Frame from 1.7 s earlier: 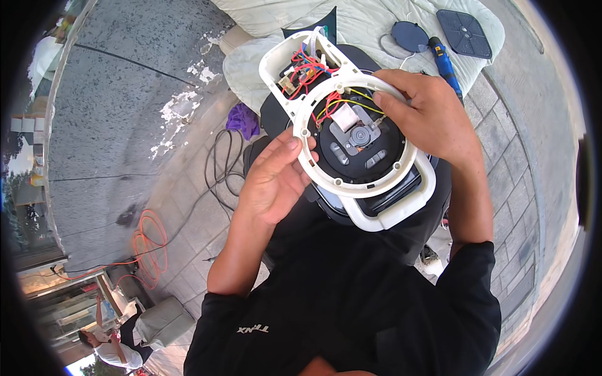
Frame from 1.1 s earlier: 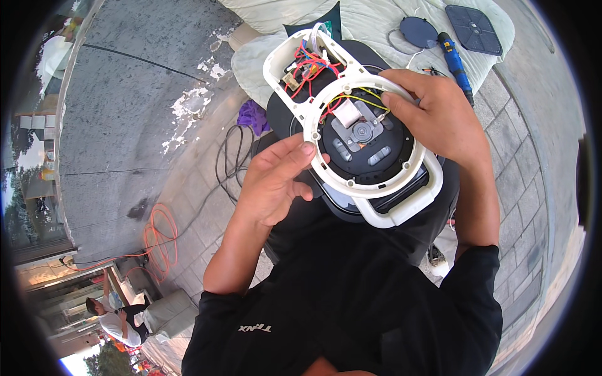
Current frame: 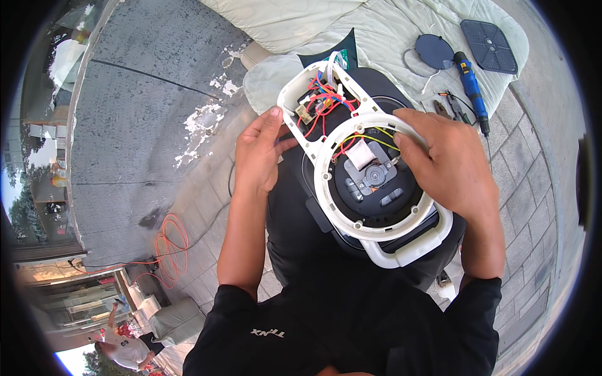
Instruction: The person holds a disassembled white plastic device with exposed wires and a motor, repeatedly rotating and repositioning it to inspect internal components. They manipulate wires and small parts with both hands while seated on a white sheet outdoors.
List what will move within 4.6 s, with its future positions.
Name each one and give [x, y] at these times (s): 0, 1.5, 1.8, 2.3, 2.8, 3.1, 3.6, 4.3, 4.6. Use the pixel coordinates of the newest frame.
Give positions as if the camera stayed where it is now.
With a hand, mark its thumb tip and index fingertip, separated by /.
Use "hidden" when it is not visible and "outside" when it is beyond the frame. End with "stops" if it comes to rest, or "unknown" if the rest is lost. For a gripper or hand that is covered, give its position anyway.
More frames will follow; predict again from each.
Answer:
disassembled appliance with white plastic frame, wires and motor: [364, 165] [353, 151] [352, 148] [353, 145] [352, 142] [350, 143] [363, 145] stops
left hand: [276, 109]/[287, 110] [287, 121]/[283, 99] [276, 116]/[287, 103] [289, 107]/[296, 91] [293, 110]/[301, 94] [293, 112]/[303, 96] [283, 113]/[292, 99] [279, 116]/[293, 104] [284, 110]/[295, 98]
right hand: [409, 139]/[405, 117] [412, 137]/[406, 111] [408, 142]/[405, 116] [409, 103]/[409, 109] [348, 72]/[348, 77] [361, 79]/[354, 74] [355, 84]/[352, 85] [349, 82]/[348, 84] [351, 78]/[350, 90]

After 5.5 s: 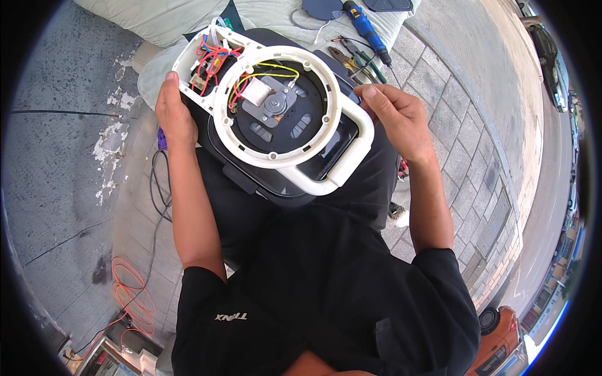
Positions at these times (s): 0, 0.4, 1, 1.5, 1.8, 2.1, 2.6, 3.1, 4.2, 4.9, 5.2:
disassembled appliance with white plastic frame, wires and motor: [273, 108] [261, 107] [259, 104] [263, 107] [268, 107] [271, 104] [275, 107] [276, 104] [277, 108] [270, 109] [274, 117]
left hand: [170, 75]/[186, 67] [162, 74]/[183, 62] [155, 73]/[182, 59] [156, 81]/[177, 69] [163, 85]/[182, 70] [168, 81]/[181, 70] [173, 84]/[184, 71] [178, 82]/[187, 70] [177, 79]/[186, 66] [169, 75]/[180, 62] [146, 86]/[154, 86]
right hand: [368, 89]/[356, 95] [357, 143]/[350, 125] [330, 168]/[324, 153] [336, 155]/[348, 173] [350, 157]/[361, 178] [357, 154]/[365, 176] [361, 166]/[357, 188] [367, 156]/[366, 170] [377, 143]/[363, 135] [357, 122]/[348, 139] [344, 122]/[337, 137]

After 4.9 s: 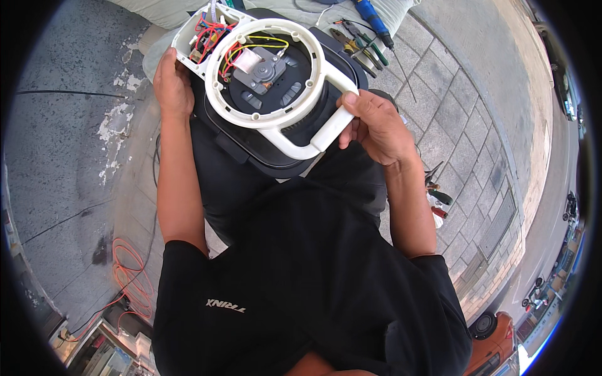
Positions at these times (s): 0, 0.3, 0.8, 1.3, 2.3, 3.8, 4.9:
disassembled appliance with white plastic frame, wires and motor: [263, 80] [264, 83] [275, 86] [284, 89] [269, 78] [250, 77] [239, 76]
left hand: [170, 50]/[181, 40] [147, 60]/[155, 61] [274, 128]/[300, 146] [273, 121]/[292, 136] [176, 116]/[197, 113] [175, 71]/[186, 63] [171, 77]/[183, 65]
right hand: [349, 91]/[341, 109] [334, 89]/[329, 107] [327, 89]/[318, 100] [333, 84]/[322, 101] [356, 95]/[353, 87] [232, 24]/[230, 25] [231, 29]/[222, 21]

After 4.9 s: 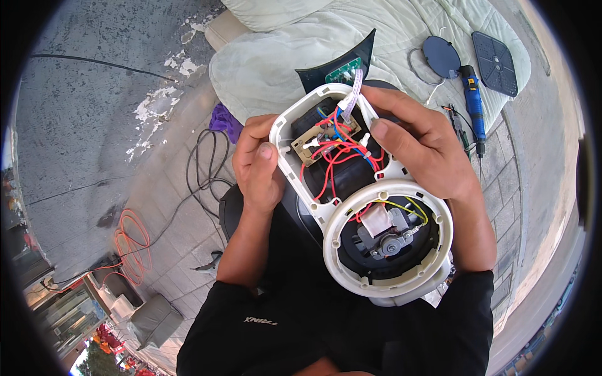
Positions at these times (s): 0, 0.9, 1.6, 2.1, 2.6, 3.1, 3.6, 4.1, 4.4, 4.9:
disassembled appliance with white plastic frame, wires and motor: [367, 202] [367, 201] [351, 198] [354, 203] [374, 215] [379, 224] [378, 228] [385, 220] [378, 220] [383, 218]
left hand: [268, 146]/[282, 122] [262, 119]/[277, 99] [226, 152]/[238, 153] [321, 225]/[295, 215] [334, 226]/[311, 208] [349, 233]/[324, 211] [350, 257]/[335, 213] [336, 244]/[332, 201] [333, 245]/[334, 201] [318, 240]/[316, 199]
right hand: [378, 128]/[363, 97] [375, 106]/[357, 84] [361, 99]/[342, 89] [375, 126]/[360, 80] [382, 252]/[364, 243] [361, 252]/[354, 256] [357, 256]/[347, 251] [374, 250]/[352, 227] [430, 258]/[405, 239] [476, 240]/[459, 226]

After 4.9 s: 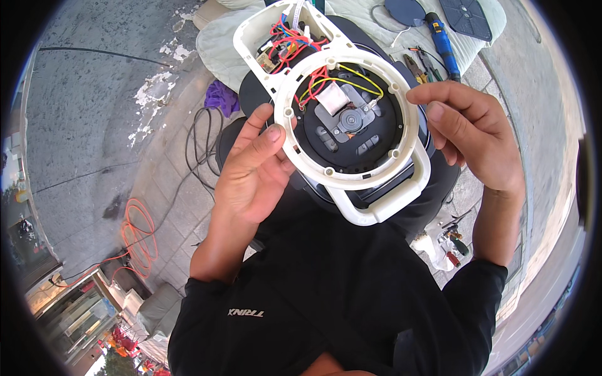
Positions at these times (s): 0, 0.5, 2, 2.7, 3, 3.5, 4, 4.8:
disassembled appliance with white plastic frame, wires and motor: [337, 113] [340, 115] [348, 120] [343, 117] stops
left hand: [272, 130]/[273, 105] [263, 126]/[271, 103] [286, 160]/[305, 146] [289, 156]/[318, 142] [293, 160]/[317, 143] [306, 168]/[319, 148] [301, 167]/[319, 151] [282, 162]/[305, 153]
right hand: [433, 106]/[412, 101] [431, 183]/[424, 193] [417, 182]/[400, 189] [420, 183]/[403, 188] [420, 185]/[403, 189] [420, 182]/[407, 190] [415, 185]/[404, 194] [477, 158]/[464, 163]

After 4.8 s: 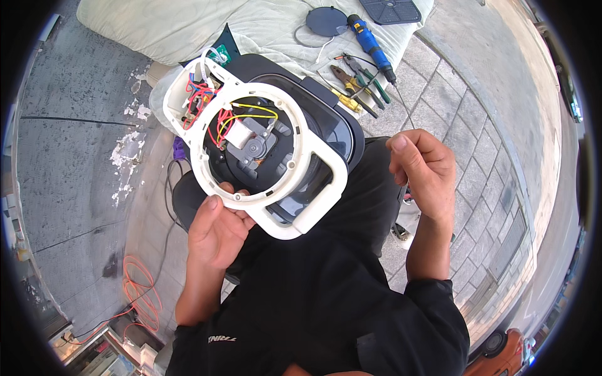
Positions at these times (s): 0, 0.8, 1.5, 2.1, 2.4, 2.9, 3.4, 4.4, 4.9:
disassembled appliance with white plastic frame, wires and motor: [256, 146] [260, 149] [255, 146] [243, 142] [224, 145] [217, 146] [234, 144] [240, 144] [240, 145]
left hand: [211, 198]/[230, 186] [207, 205]/[222, 177] [201, 203]/[221, 185] [209, 193]/[238, 174] [188, 176]/[235, 153] [181, 168]/[227, 148] [206, 180]/[237, 165] [187, 158]/[207, 152] [190, 158]/[207, 153]
right hand: [397, 140]/[389, 151] [523, 255]/[520, 254] [544, 253]/[528, 274] [323, 198]/[318, 167] [276, 201]/[252, 160] [298, 218]/[238, 185] [308, 224]/[267, 203] [305, 223]/[282, 210] [306, 225]/[285, 212]

